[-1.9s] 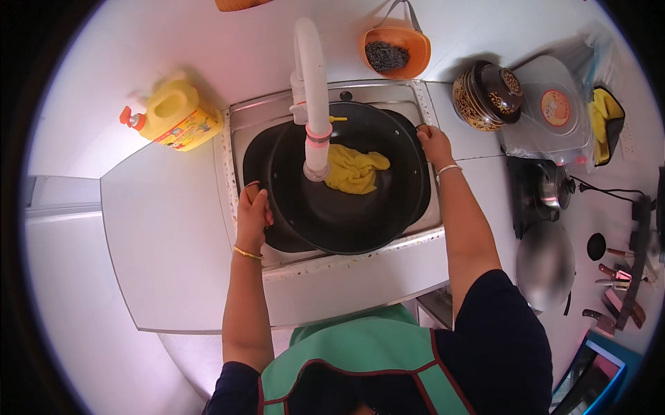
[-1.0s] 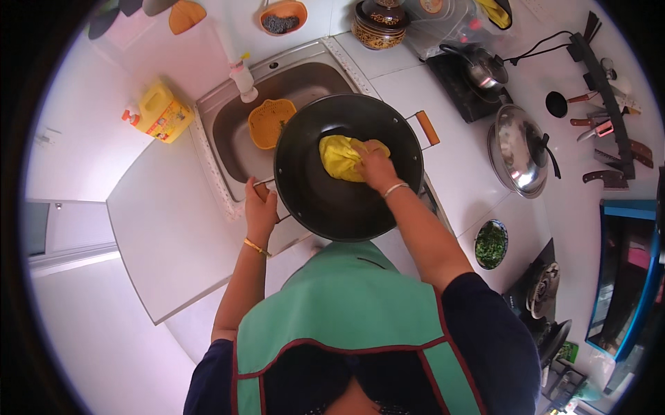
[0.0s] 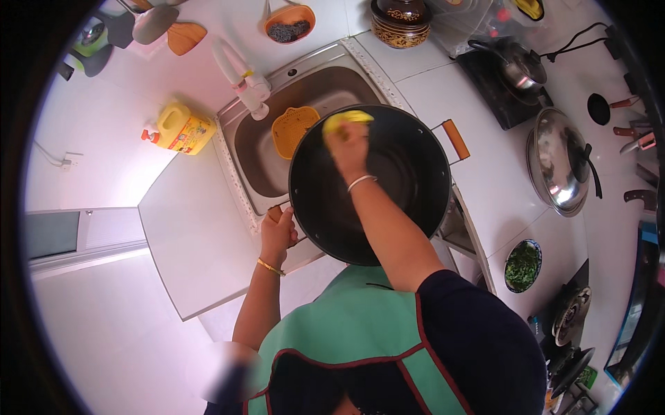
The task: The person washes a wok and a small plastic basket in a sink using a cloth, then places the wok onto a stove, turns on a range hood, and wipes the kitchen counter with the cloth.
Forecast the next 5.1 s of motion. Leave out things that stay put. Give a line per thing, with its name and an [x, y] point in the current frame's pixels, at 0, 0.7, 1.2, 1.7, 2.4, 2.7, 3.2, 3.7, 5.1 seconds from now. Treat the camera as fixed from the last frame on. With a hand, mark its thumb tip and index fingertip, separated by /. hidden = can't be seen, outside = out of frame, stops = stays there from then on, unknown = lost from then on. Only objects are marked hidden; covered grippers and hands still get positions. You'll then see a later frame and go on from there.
plain yellow dishcloth: [345, 124] [360, 153] [325, 219] [324, 129] [356, 127] [385, 217] [395, 214] [272, 148] hidden
left hand: [293, 204]/[291, 215] [293, 207]/[291, 216] [293, 213]/[289, 221] [289, 205]/[285, 210] [290, 202]/[286, 206] [287, 201]/[284, 207] [287, 201]/[285, 205] [282, 192]/[289, 204] [305, 245]/[302, 239]
right hand: [337, 138]/[343, 131] [353, 170]/[342, 170] [345, 220]/[336, 205] [335, 143]/[326, 146] [356, 145]/[358, 131] [381, 202]/[370, 200] [389, 227]/[385, 216] [270, 140]/[267, 129] [526, 193]/[519, 173]

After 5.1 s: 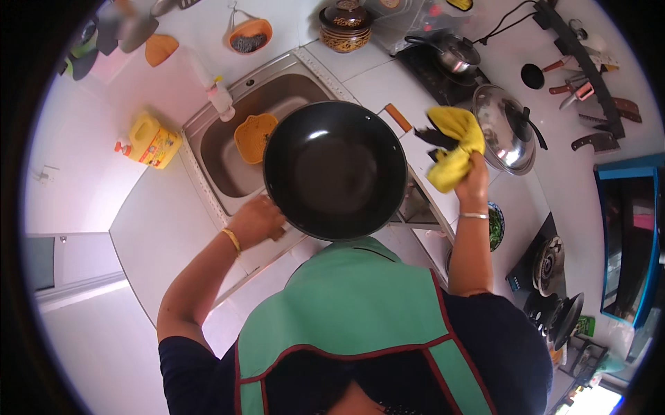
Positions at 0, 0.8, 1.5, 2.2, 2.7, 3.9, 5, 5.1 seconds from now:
black wok with wooden handles: [335, 170] [357, 140] [326, 144] [339, 142] [344, 159] [281, 117] [275, 123] [275, 123]
yellow cloth with black trim: [453, 145] [349, 172] [305, 88] [413, 162] [392, 122] [325, 179] [283, 110] [263, 98]
left hand: [278, 230]/[275, 225] [304, 186]/[304, 195] [271, 197]/[272, 209] [266, 160]/[263, 179] [269, 182]/[268, 199] [303, 180]/[298, 174] [230, 100]/[228, 98] [225, 101]/[224, 98]
right hand: [470, 151]/[461, 137] [333, 199]/[332, 159] [301, 94]/[303, 94] [393, 173]/[409, 150] [387, 108]/[381, 114] [331, 156]/[322, 160] [281, 98]/[277, 106] [258, 92]/[260, 94]

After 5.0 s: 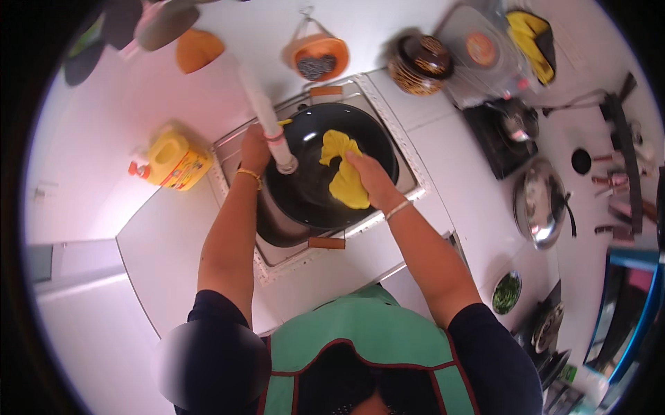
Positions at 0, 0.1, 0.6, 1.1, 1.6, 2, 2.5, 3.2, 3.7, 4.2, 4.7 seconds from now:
yellow cloth with black trim: [345, 169] [320, 147] [281, 137] [423, 142] [377, 92] [388, 124] [402, 214] [346, 255] [479, 195] [415, 201] [451, 193]
white gooseneck faucet: [270, 127] [261, 129] [264, 129] [262, 138] stops
left hand: [272, 133]/[269, 129] [266, 134]/[264, 129] [270, 150]/[269, 141] [370, 191]/[371, 184] [366, 164]/[367, 158] [366, 163]/[366, 156] [354, 239]/[356, 229] [337, 291]/[342, 285] [367, 267]/[372, 262] [381, 250]/[384, 244] [362, 273]/[366, 268]
right hand: [345, 155]/[336, 160] [316, 139]/[315, 139] [279, 143]/[281, 131] [424, 140]/[425, 134] [367, 98]/[374, 85] [387, 140]/[383, 124] [386, 231]/[396, 212] [352, 255]/[348, 247] [464, 202]/[477, 195] [416, 214]/[417, 199] [449, 218]/[447, 207]

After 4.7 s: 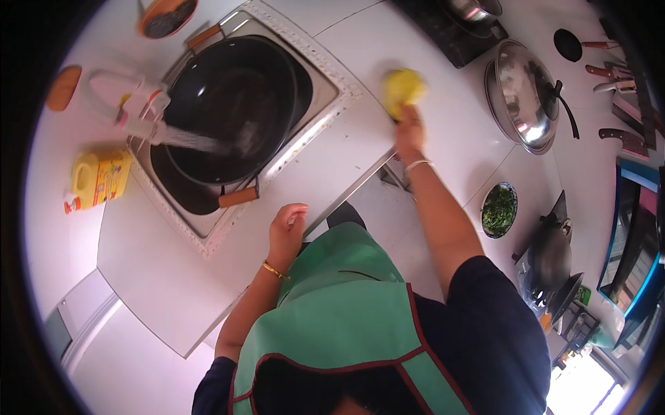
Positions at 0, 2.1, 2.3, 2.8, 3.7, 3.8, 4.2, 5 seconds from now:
yellow cloth with black trim: [402, 93] [461, 236] [456, 242] [477, 330] [509, 363] [513, 358] [517, 339] [528, 342]
blue patterned bowl of chopped greens: [499, 211] [496, 206] [495, 215] [513, 317] [528, 355] [530, 350] [534, 331] [540, 332]
left hand: [301, 216]/[304, 209] [470, 181]/[469, 178] [468, 188]/[469, 185] [503, 291]/[504, 291] [529, 341]/[528, 342] [530, 336]/[529, 337] [532, 319]/[532, 321] [529, 336]/[527, 337]
right hand: [407, 125]/[402, 112] [477, 227]/[474, 222] [470, 234]/[468, 229] [492, 325]/[492, 318] [516, 361]/[516, 358] [519, 356]/[519, 353] [522, 337]/[521, 335] [532, 346]/[533, 342]

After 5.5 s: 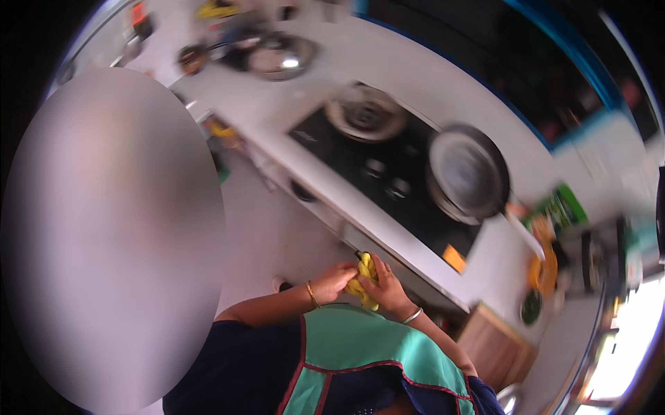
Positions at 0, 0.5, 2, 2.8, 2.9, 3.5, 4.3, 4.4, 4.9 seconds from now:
yellow cloth with black trim: [365, 280] [169, 215] [104, 161] [108, 181] [97, 190] [90, 249] [99, 248] [109, 229] [183, 127]
left hand: [355, 269]/[361, 268] [169, 219]/[174, 217] [110, 184]/[113, 186] [113, 183]/[112, 178] [103, 188]/[101, 184] [101, 255]/[97, 257] [111, 258]/[106, 261] [121, 240]/[115, 242] [191, 134]/[190, 127]
right hand: [359, 280]/[370, 253] [177, 216]/[175, 208] [110, 157]/[108, 154] [114, 181]/[112, 175] [104, 187]/[102, 182] [98, 251]/[94, 251] [109, 249]/[106, 251] [119, 231]/[114, 232] [191, 133]/[187, 128]

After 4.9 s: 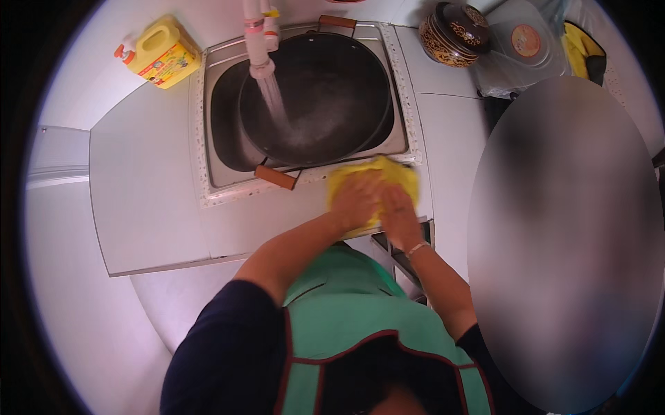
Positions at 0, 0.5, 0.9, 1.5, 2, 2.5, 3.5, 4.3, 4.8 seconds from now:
yellow cloth with black trim: [374, 190] [341, 196] [367, 178] stops
left hand: [377, 211]/[381, 189] [320, 202]/[321, 193] [310, 176]/[309, 173] [313, 209]/[314, 198] [324, 203]/[330, 188] [325, 205]/[325, 193] unknown
right hand: [380, 219]/[379, 195] [371, 192]/[373, 183] [339, 171]/[337, 159] [321, 213]/[320, 207] [316, 219]/[314, 208] [317, 218]/[314, 208] [315, 219]/[309, 209] stops

